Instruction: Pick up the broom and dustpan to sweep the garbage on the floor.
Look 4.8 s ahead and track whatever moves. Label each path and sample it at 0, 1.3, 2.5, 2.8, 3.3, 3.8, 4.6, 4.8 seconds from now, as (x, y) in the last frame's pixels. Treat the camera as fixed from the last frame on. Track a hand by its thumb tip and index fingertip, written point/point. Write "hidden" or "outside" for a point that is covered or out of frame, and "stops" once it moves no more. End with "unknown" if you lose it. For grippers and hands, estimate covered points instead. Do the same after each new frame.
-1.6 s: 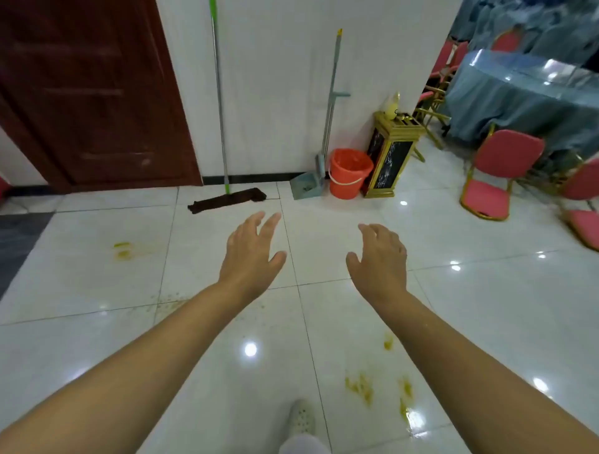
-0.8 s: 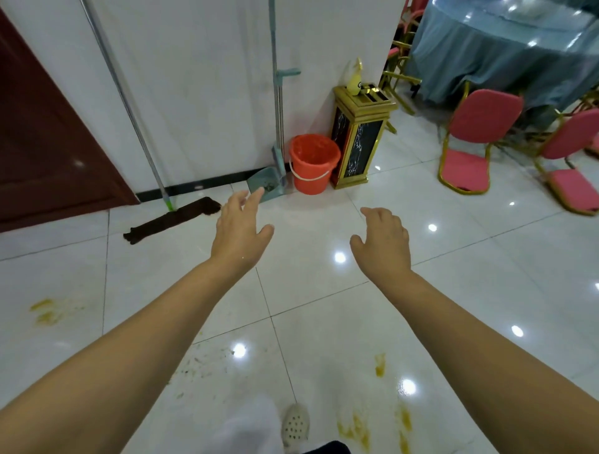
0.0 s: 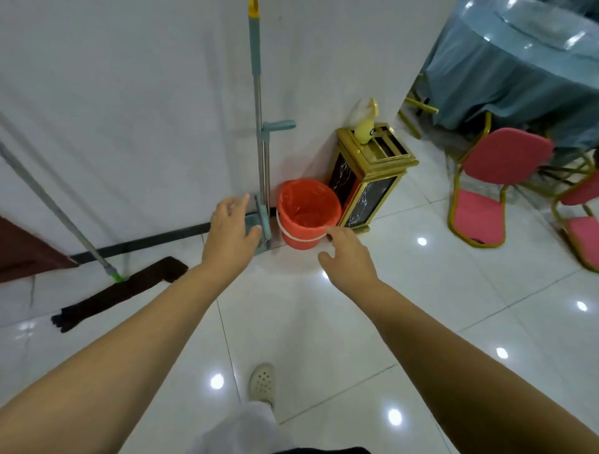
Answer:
teal broom with yellow handle tip: (259, 122) (259, 122) (232, 160) (236, 202) (226, 277) (206, 379) outside outside
teal long-handled dustpan: (256, 230) (256, 230) (262, 163) (262, 197) (274, 296) (288, 419) outside outside
left hand: (257, 222)/(243, 191) (260, 115)/(244, 109) (274, 144)/(275, 148) (270, 176)/(274, 176) (254, 254)/(263, 248) (234, 361)/(250, 346) outside outside
right hand: (318, 253)/(322, 228) (265, 65)/(260, 73) (255, 115)/(261, 112) (257, 147)/(260, 144) (258, 218)/(259, 211) (242, 326)/(251, 324) (277, 434)/(279, 435) (294, 449)/(298, 452)

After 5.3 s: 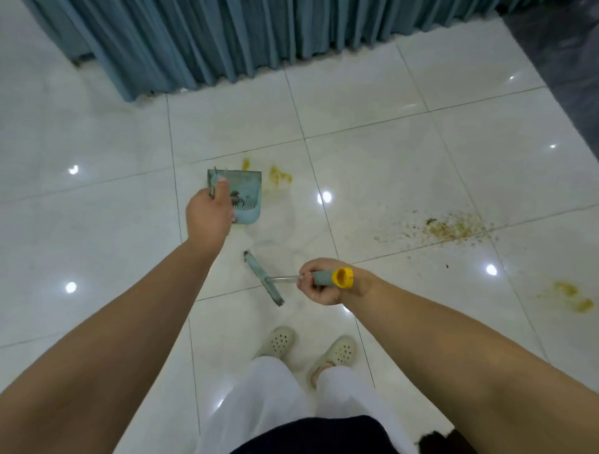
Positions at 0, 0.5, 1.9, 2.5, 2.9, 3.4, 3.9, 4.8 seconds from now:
teal broom with yellow handle tip: (289, 278) (350, 262) (249, 271) (366, 207) (456, 206) (454, 229) (498, 245) (386, 122)
teal long-handled dustpan: (237, 196) (278, 197) (192, 183) (258, 161) (353, 134) (414, 127) (418, 133) (363, 31)
left hand: (221, 176)/(229, 204) (263, 189)/(266, 210) (172, 179)/(187, 204) (245, 153)/(250, 179) (337, 121)/(332, 155) (399, 110)/(388, 143) (405, 113)/(393, 144) (354, 20)/(346, 49)
right hand: (300, 276)/(301, 278) (371, 259)/(368, 259) (264, 271)/(261, 270) (383, 211)/(382, 207) (484, 209)/(480, 206) (485, 244)/(472, 242) (530, 261)/(515, 260) (401, 128)/(394, 132)

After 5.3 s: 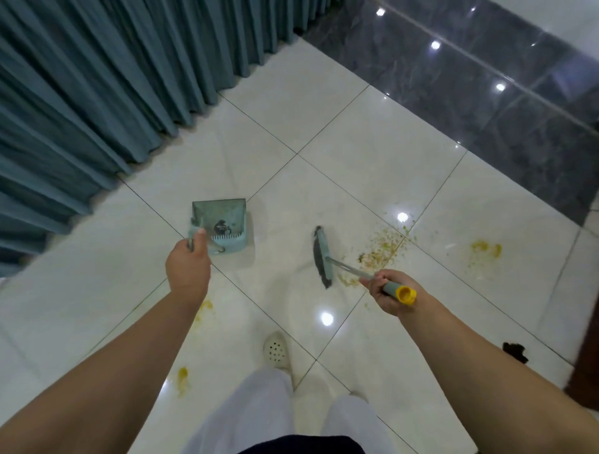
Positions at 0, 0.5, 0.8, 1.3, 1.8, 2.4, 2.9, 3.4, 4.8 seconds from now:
teal broom with yellow handle tip: (352, 271) (318, 270) (275, 270) (304, 201) (393, 198) (403, 174) (326, 114) (377, 126) (410, 89)
teal long-handled dustpan: (221, 225) (214, 195) (191, 184) (208, 162) (298, 132) (342, 90) (307, 36) (318, 31) (381, 10)
left hand: (198, 228)/(205, 253) (182, 205)/(189, 231) (155, 192)/(169, 222) (188, 156)/(199, 187) (276, 118)/(279, 147) (322, 74)/(316, 104) (298, 21)/(293, 49) (314, 19)/(305, 41) (377, 0)/(364, 22)
right hand: (375, 281)/(368, 281) (345, 280)/(336, 280) (297, 272)/(290, 277) (324, 198)/(318, 199) (426, 199)/(416, 207) (430, 184)/(420, 185) (343, 120)/(337, 122) (404, 134)/(395, 137) (429, 96)/(427, 99)

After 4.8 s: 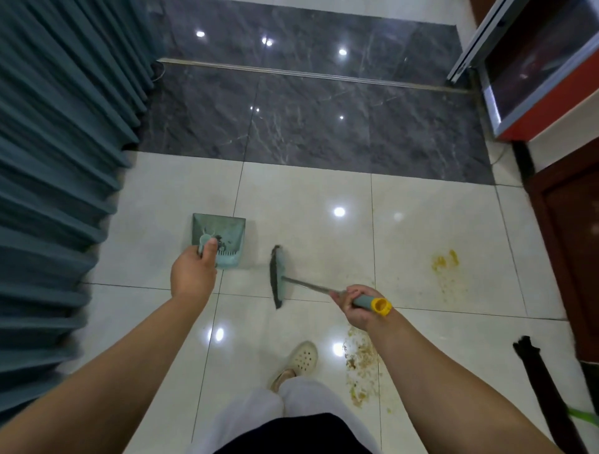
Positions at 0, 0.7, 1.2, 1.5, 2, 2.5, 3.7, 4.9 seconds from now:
teal broom with yellow handle tip: (316, 288) (405, 307) (375, 244) (329, 181) (355, 191) (375, 242) (420, 176) (401, 212)
teal long-handled dustpan: (221, 238) (328, 196) (326, 135) (305, 111) (291, 97) (334, 115) (407, 94) (455, 118)
left hand: (208, 237)/(209, 261) (311, 181)/(302, 204) (314, 118)/(302, 144) (293, 102)/(283, 123) (288, 92)/(278, 111) (325, 102)/(313, 121) (401, 87)/(386, 103) (463, 102)/(439, 115)
right hand: (344, 293)/(343, 289) (447, 329)/(438, 331) (397, 264)/(389, 264) (341, 193)/(338, 194) (380, 210)/(379, 200) (399, 266)/(392, 266) (438, 193)/(436, 193) (397, 222)/(389, 224)

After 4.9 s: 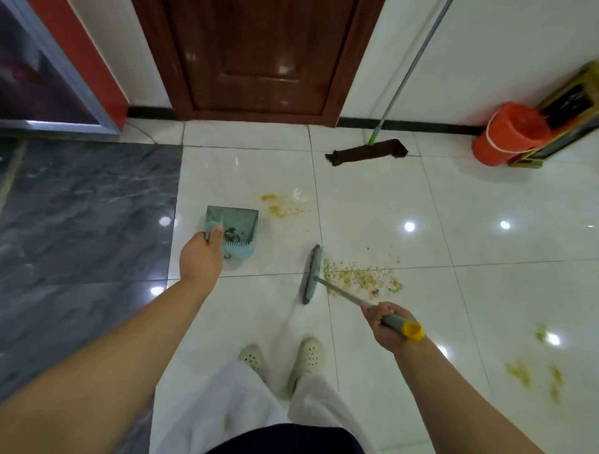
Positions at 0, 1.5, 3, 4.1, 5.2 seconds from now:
teal broom with yellow handle tip: (347, 296) (2, 451) (181, 307) (316, 255) (292, 296)
teal long-handled dustpan: (232, 231) outside (48, 265) (217, 198) (198, 189)
left hand: (215, 223)/(215, 247) outside (21, 280)/(37, 301) (195, 197)/(195, 222) (189, 180)/(188, 201)
right hand: (376, 307)/(362, 308) (24, 435)/(33, 434) (209, 317)/(203, 316) (347, 260)/(330, 266) (312, 316)/(305, 313)

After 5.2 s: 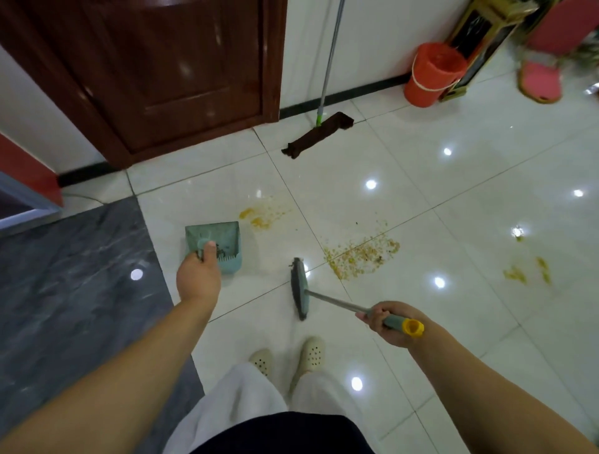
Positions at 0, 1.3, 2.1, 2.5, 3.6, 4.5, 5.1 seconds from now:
teal broom with yellow handle tip: (342, 304) (432, 212) (378, 274) (390, 300) (485, 254) (498, 181) (454, 145)
teal long-handled dustpan: (215, 244) (344, 160) (328, 191) (286, 234) (410, 217) (422, 156) (415, 104)
pile of yellowish crumbs: (361, 256) (392, 234) (406, 232) (392, 254) (458, 232) (386, 240) (386, 240)
left hand: (205, 240)/(208, 260) (331, 156)/(332, 178) (316, 186)/(313, 208) (278, 223)/(275, 246) (399, 216)/(389, 238) (416, 150)/(408, 173) (410, 102)/(406, 118)
right hand: (371, 315)/(361, 314) (458, 214)/(444, 219) (408, 286)/(397, 285) (417, 316)/(406, 313) (512, 257)/(502, 260) (513, 194)/(507, 195) (458, 156)/(458, 155)

